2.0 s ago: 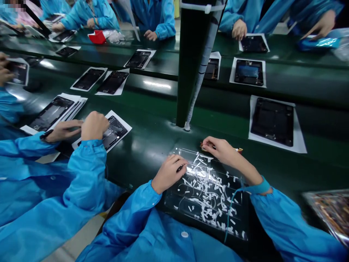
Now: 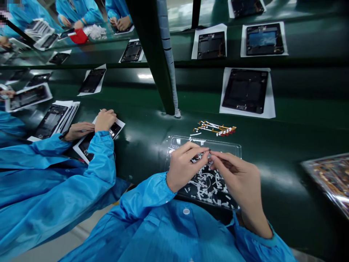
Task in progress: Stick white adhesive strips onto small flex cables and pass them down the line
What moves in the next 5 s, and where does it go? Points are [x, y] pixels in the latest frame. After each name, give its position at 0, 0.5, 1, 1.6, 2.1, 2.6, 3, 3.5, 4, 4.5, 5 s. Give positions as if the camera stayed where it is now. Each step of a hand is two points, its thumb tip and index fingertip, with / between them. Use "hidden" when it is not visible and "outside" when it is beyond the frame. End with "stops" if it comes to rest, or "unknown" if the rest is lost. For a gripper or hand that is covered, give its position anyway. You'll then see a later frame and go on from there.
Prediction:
orange flex cable with white strips: [210, 154] [212, 156] [210, 155] [207, 159] [208, 158] [209, 158] [207, 160] [207, 162] [233, 168] [207, 171] [210, 160]
left hand: [207, 154]/[209, 150] [199, 158]/[207, 153] [203, 160]/[206, 154] [203, 157]/[204, 157] [201, 159]/[203, 157] [197, 157]/[198, 157] [196, 152]/[200, 154] [204, 164]/[206, 162] [190, 159]/[190, 161] [197, 161]/[208, 159] [205, 162]/[204, 162]
right hand: [213, 159]/[208, 154] [217, 159]/[215, 158] [213, 159]/[210, 159] [210, 161]/[205, 158] [212, 162]/[210, 162] [213, 162]/[211, 163] [209, 166]/[207, 164] [209, 169]/[205, 166] [247, 174]/[243, 164] [213, 169]/[211, 137] [213, 165]/[206, 144]

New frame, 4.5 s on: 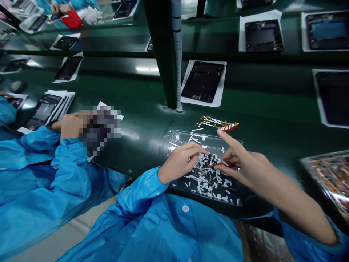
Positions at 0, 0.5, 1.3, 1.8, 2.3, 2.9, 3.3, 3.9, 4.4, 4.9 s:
orange flex cable with white strips: [212, 166] [214, 155] [210, 153] [206, 148] [204, 145] [205, 147] [196, 148] [176, 144] [176, 150] [134, 138]
left hand: [201, 155]/[212, 154] [209, 157]/[208, 157] [209, 156]/[207, 158] [206, 149]/[205, 151] [207, 149]/[210, 152] [204, 152]/[208, 151] [195, 150]/[197, 153] [176, 149]/[179, 151] [171, 152]/[173, 156] [133, 147]/[128, 137]
right hand: [217, 164]/[218, 131] [217, 160]/[211, 138] [214, 155]/[214, 156] [212, 154]/[211, 159] [210, 156]/[206, 149] [210, 150]/[208, 153] [217, 154]/[219, 160] [183, 150]/[181, 148] [186, 152]/[185, 148] [131, 125]/[134, 126]

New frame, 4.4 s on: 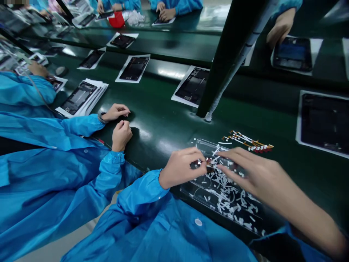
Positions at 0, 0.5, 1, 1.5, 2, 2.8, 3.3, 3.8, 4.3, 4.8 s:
orange flex cable with white strips: [209, 162] [162, 139] [166, 143] hidden hidden hidden hidden hidden hidden hidden
orange flex cable with white strips: hidden hidden hidden hidden hidden [253, 141] [273, 135] [278, 161] [248, 177] [243, 180]
left hand: [203, 163]/[204, 167] [158, 147]/[153, 136] [201, 150]/[206, 151] [239, 144]/[242, 145] [250, 135]/[248, 137] [245, 142]/[247, 135] [257, 142]/[257, 130] [269, 163]/[271, 161] [242, 179]/[244, 179] [243, 179]/[243, 178]
right hand: [222, 167]/[219, 162] [159, 126]/[161, 127] [254, 134]/[261, 140] [255, 136]/[254, 138] [249, 137]/[247, 139] [257, 139]/[253, 141] [280, 141]/[275, 137] [281, 170]/[272, 169] [252, 187]/[243, 186] [247, 185]/[241, 182]

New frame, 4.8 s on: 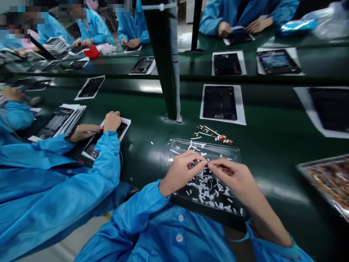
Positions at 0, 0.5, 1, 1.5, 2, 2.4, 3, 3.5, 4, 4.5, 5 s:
orange flex cable with white strips: [207, 164] [210, 161] [208, 161] [209, 158] [213, 160] [208, 156] [211, 163] [223, 174] [215, 159] [215, 162] [210, 155]
left hand: [205, 162]/[207, 161] [206, 164]/[207, 160] [201, 159]/[202, 160] [204, 159]/[205, 155] [198, 155]/[199, 155] [197, 147]/[199, 149] [205, 158]/[204, 160] [217, 166]/[213, 164] [213, 161]/[215, 160] [213, 161]/[214, 162] [210, 155]/[210, 155]
right hand: [210, 166]/[209, 167] [211, 162]/[208, 163] [210, 161]/[207, 163] [211, 159]/[209, 160] [213, 159]/[212, 161] [208, 166]/[208, 166] [214, 167]/[211, 167] [231, 170]/[218, 152] [223, 160]/[214, 144] [220, 158]/[222, 163] [217, 162]/[219, 166]

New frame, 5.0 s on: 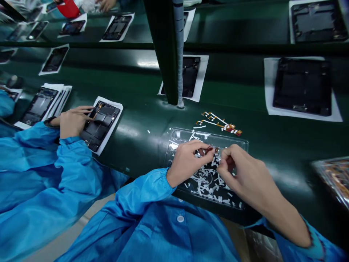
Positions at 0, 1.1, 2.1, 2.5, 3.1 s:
orange flex cable with white strips: [213, 150] [211, 150] [134, 130] [134, 130] hidden
left hand: [214, 152]/[214, 151] [205, 153]/[208, 132] [119, 145]/[120, 143] [131, 149]/[135, 148] [170, 162]/[178, 162]

